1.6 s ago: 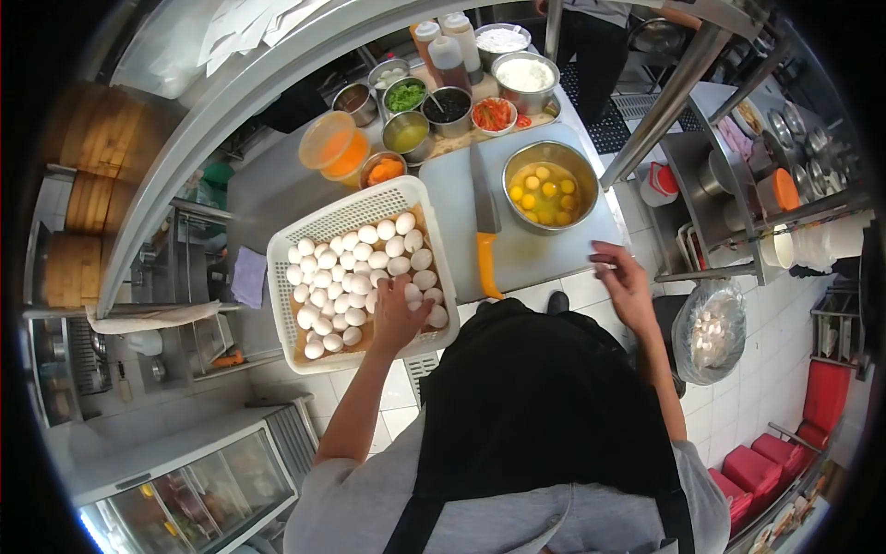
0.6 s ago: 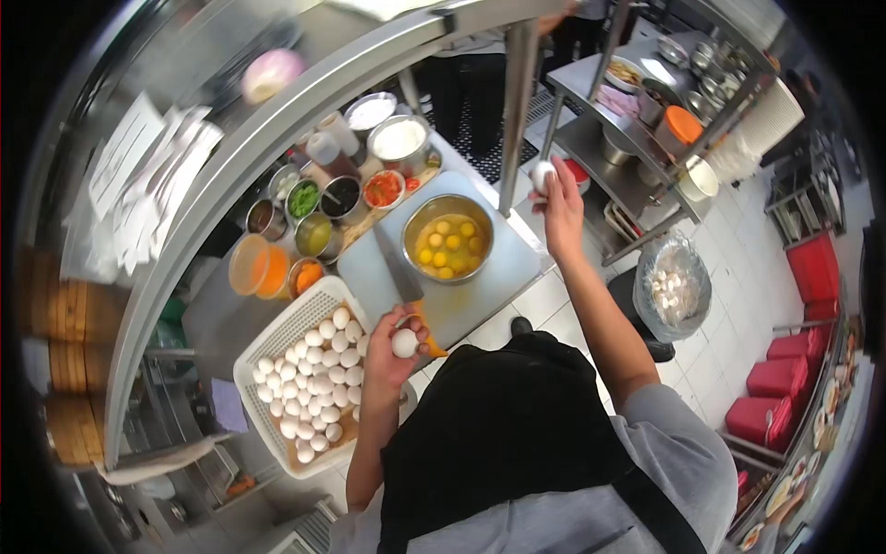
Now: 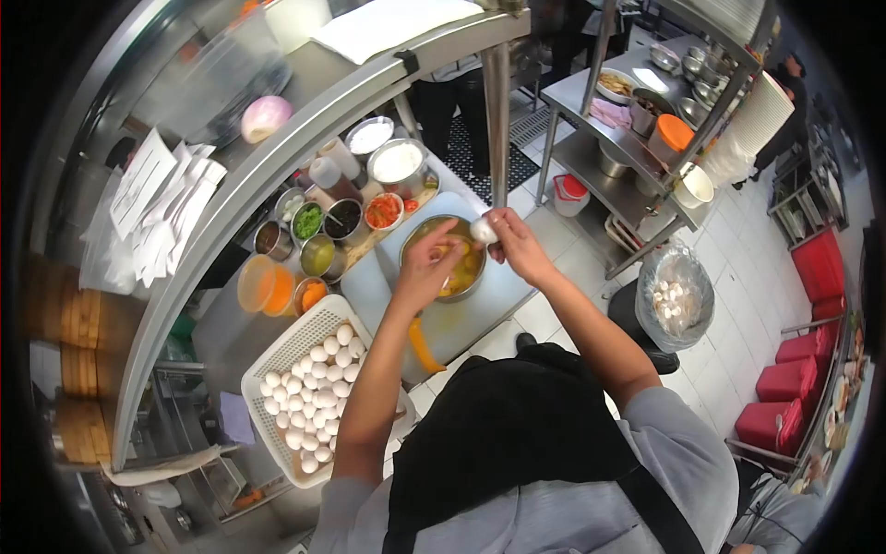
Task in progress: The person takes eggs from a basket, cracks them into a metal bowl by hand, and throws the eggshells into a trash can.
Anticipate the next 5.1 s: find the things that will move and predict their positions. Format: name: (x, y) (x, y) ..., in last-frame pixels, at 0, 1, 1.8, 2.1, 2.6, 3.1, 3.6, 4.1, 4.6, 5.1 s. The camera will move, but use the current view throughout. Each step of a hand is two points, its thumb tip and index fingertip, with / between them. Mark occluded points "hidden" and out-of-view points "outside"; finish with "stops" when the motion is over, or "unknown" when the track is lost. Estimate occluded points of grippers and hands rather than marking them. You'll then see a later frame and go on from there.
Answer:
white egg: hidden hidden (463, 258) (498, 246) (533, 162) (478, 242) (450, 247) (425, 252) (678, 249) hidden
left hand: (455, 245)/(450, 221) (441, 248)/(437, 239) (466, 255)/(465, 224) (510, 244)/(498, 215) (450, 268)/(455, 262) (471, 247)/(471, 220) (441, 249)/(439, 244) (432, 255)/(423, 234) (332, 374)/(308, 365) (358, 389)/(335, 377)
right hand: (494, 211)/(481, 215) (442, 262)/(433, 243) (630, 275)/(641, 252) (504, 263)/(506, 229) (540, 156)/(535, 149) (489, 225)/(484, 226) (446, 269)/(444, 246) (446, 267)/(435, 241) (671, 250)/(691, 233) (515, 300)/(507, 285)

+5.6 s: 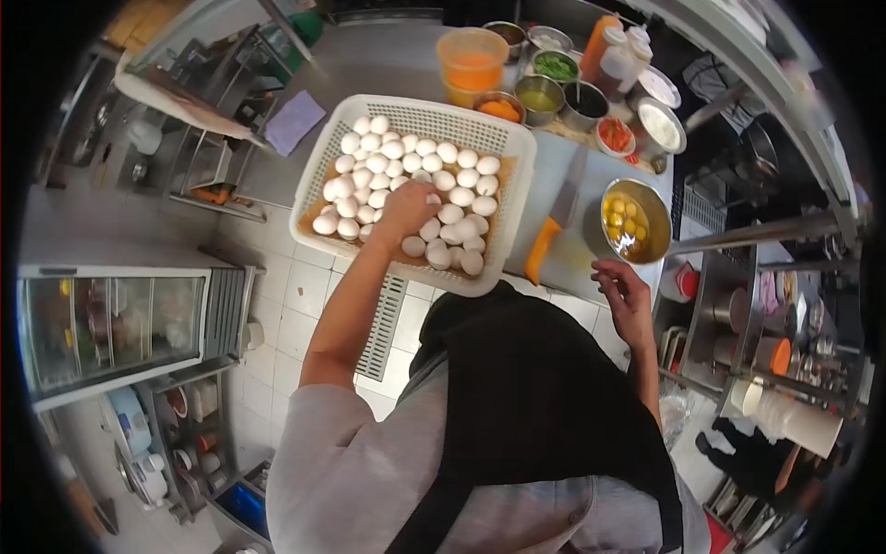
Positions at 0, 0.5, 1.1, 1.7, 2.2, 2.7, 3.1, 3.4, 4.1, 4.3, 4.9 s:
white egg: hidden (492, 188) (740, 265) (683, 252) (650, 229) (639, 218) (705, 267) (697, 431) hidden hidden hidden
white egg: hidden (461, 198) (603, 259) (653, 253) (622, 229) (631, 221) (638, 215) (659, 230) (737, 264) (725, 260) (659, 223)
left hand: (436, 207)/(432, 193) (485, 175)/(492, 171) (628, 248)/(621, 251) (681, 248)/(688, 232) (652, 228)/(647, 222) (641, 226)/(646, 212) (669, 207)/(663, 206) (666, 232)/(673, 221) (665, 236)/(662, 227) (655, 233)/(654, 226) (655, 218)/(659, 215)
right hand: (602, 276)/(598, 264) (580, 264)/(590, 228) (748, 268)/(748, 259) (700, 249)/(688, 246) (648, 242)/(656, 226) (639, 236)/(650, 217) (692, 269)/(716, 258) (703, 422)/(722, 427) (740, 269)/(745, 260) (732, 266)/(734, 254) (669, 237)/(676, 224)

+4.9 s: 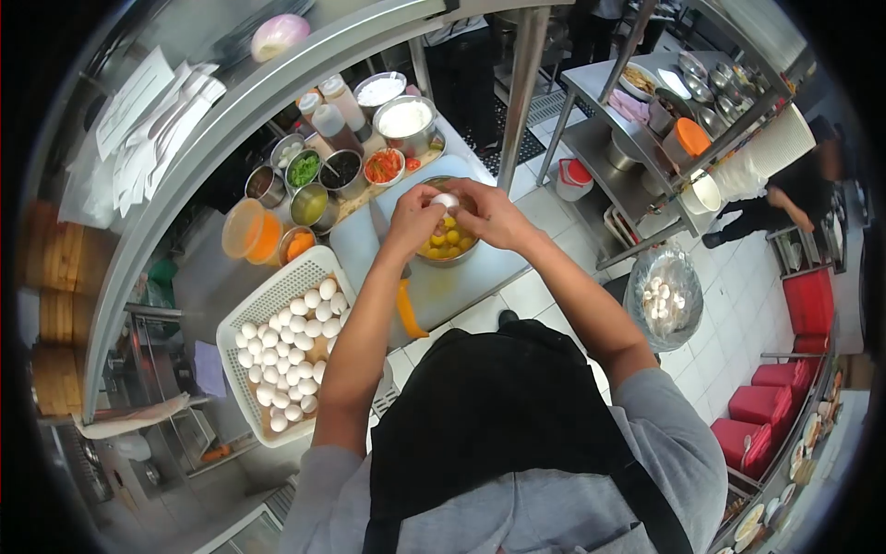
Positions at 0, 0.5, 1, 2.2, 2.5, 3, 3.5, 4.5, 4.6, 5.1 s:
white egg: (444, 204) (436, 206) (566, 191) hidden hidden hidden hidden hidden hidden hidden
white egg: hidden hidden hidden hidden (395, 271) (527, 146) (467, 208) (463, 195) (463, 193) hidden
white egg: hidden hidden hidden (356, 353) (348, 326) (395, 249) (443, 211) (424, 207) (435, 210) (487, 223)
white egg: hidden hidden hidden (346, 380) (343, 354) (386, 276) (436, 235) (424, 233) (426, 227) (465, 240)
left hand: (441, 202)/(445, 193) (432, 211)/(422, 192) (313, 271)/(297, 260) (344, 350)/(352, 343) (331, 310)/(356, 310) (380, 232)/(395, 228) (462, 209)/(466, 206) (447, 209)/(445, 202) (446, 194)/(452, 189) (494, 210)/(488, 209)
right hand: (453, 209)/(452, 189) (449, 212)/(434, 193) (558, 197)/(560, 167) (363, 356)/(347, 337) (401, 288)/(386, 254) (534, 137)/(529, 131) (469, 188)/(475, 197) (456, 217)/(441, 192) (467, 207)/(458, 180) (568, 255)/(584, 226)

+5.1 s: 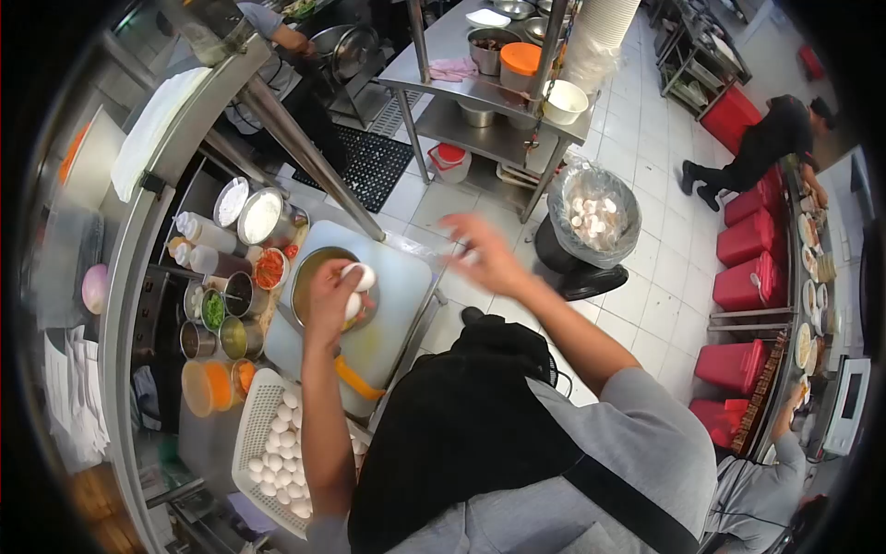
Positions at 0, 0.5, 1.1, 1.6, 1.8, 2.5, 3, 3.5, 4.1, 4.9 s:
white egg: (360, 277) (368, 159) (325, 280) (372, 242) (394, 226) (476, 171) hidden hidden hidden hidden
white egg: (350, 305) (330, 323) hidden hidden hidden (306, 311) (369, 274) (383, 160) (334, 264) (328, 280)
left hand: (356, 264)/(355, 263) (315, 280)/(325, 287) (325, 280)/(320, 262) (326, 286)/(322, 282) (328, 280)/(320, 277) (292, 291)/(301, 277) (347, 258)/(352, 254) (313, 311)/(321, 308) (327, 270)/(320, 250) (324, 277)/(319, 270)
right hand: (448, 257)/(445, 222) (368, 157)/(369, 144) (321, 269)/(320, 263) (330, 297)/(308, 288) (328, 293)/(307, 285) (469, 189)/(464, 169) (374, 293)/(363, 259) (372, 160)/(371, 152) (327, 259)/(324, 254) (327, 294)/(308, 279)

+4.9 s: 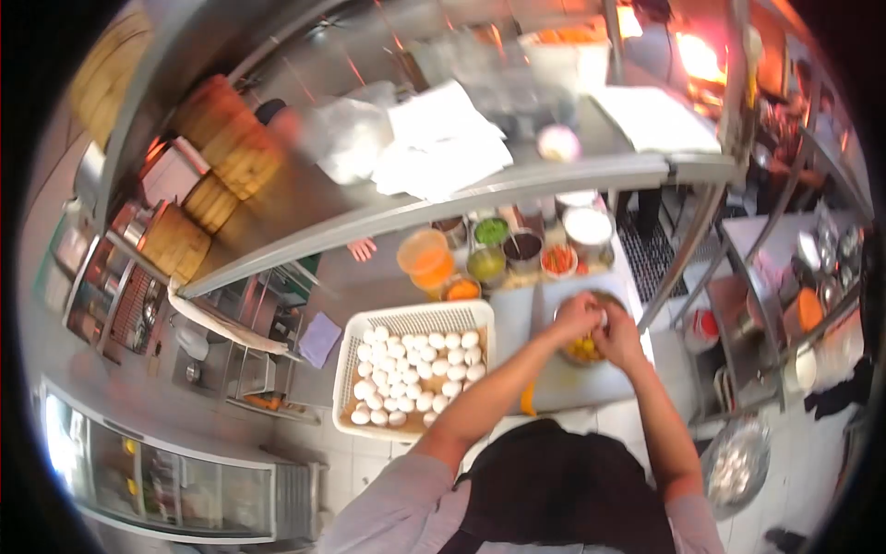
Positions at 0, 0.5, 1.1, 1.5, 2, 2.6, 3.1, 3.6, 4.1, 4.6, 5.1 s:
white egg: (599, 317) (657, 349) (717, 386) hidden hidden hidden hidden hidden hidden hidden hidden
white egg: hidden hidden hidden hidden hidden (496, 362) (700, 297) (656, 324) (596, 323) (626, 325) (657, 327)
white egg: hidden hidden hidden hidden hidden (479, 386) (551, 367) hidden hidden hidden (574, 324)
left hand: (594, 311)/(594, 303) (594, 316)/(592, 301) (434, 321)/(420, 311) (390, 377)/(374, 364) (400, 387)/(383, 375) (492, 354)/(499, 356) (569, 332)/(575, 344) (606, 326)/(608, 308) (596, 320)/(595, 322) (605, 320)/(602, 308) (594, 302)/(599, 299)
right hand: (596, 324)/(596, 302) (605, 326)/(599, 303) (722, 387)/(719, 369) (773, 446)/(778, 449) (591, 401)/(587, 387) (512, 386)/(511, 354) (708, 289)/(709, 283) (673, 310)/(660, 314) (600, 330)/(600, 310) (603, 327)/(600, 306) (652, 335)/(667, 313)

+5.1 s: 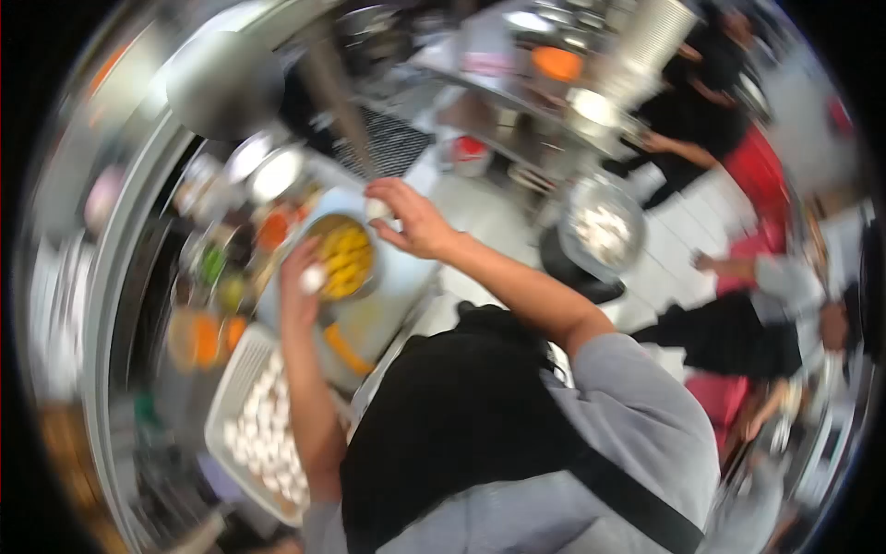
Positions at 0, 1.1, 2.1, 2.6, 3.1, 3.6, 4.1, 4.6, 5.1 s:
white egg: (313, 278) (400, 143) (323, 256) (319, 253) (315, 250) (526, 208) hidden hidden hidden
white egg: hidden hidden hidden hidden hidden hidden hidden (320, 314) (398, 138)
white egg: hidden hidden hidden hidden hidden hidden hidden (327, 351) (346, 338)
left hand: (308, 246)/(315, 235) (326, 271)/(341, 258) (321, 260)/(322, 251) (327, 251)/(322, 249) (318, 255)/(307, 236) (237, 422)/(219, 438) (236, 421)/(235, 434) (296, 296)/(307, 290) (329, 299)/(344, 297)
right hand: (381, 219)/(373, 190) (412, 130)/(401, 128) (322, 259)/(325, 247) (332, 267)/(316, 251) (328, 256)/(302, 236) (534, 204)/(516, 189) (638, 207)/(654, 212) (328, 326)/(302, 300) (399, 134)/(398, 124)

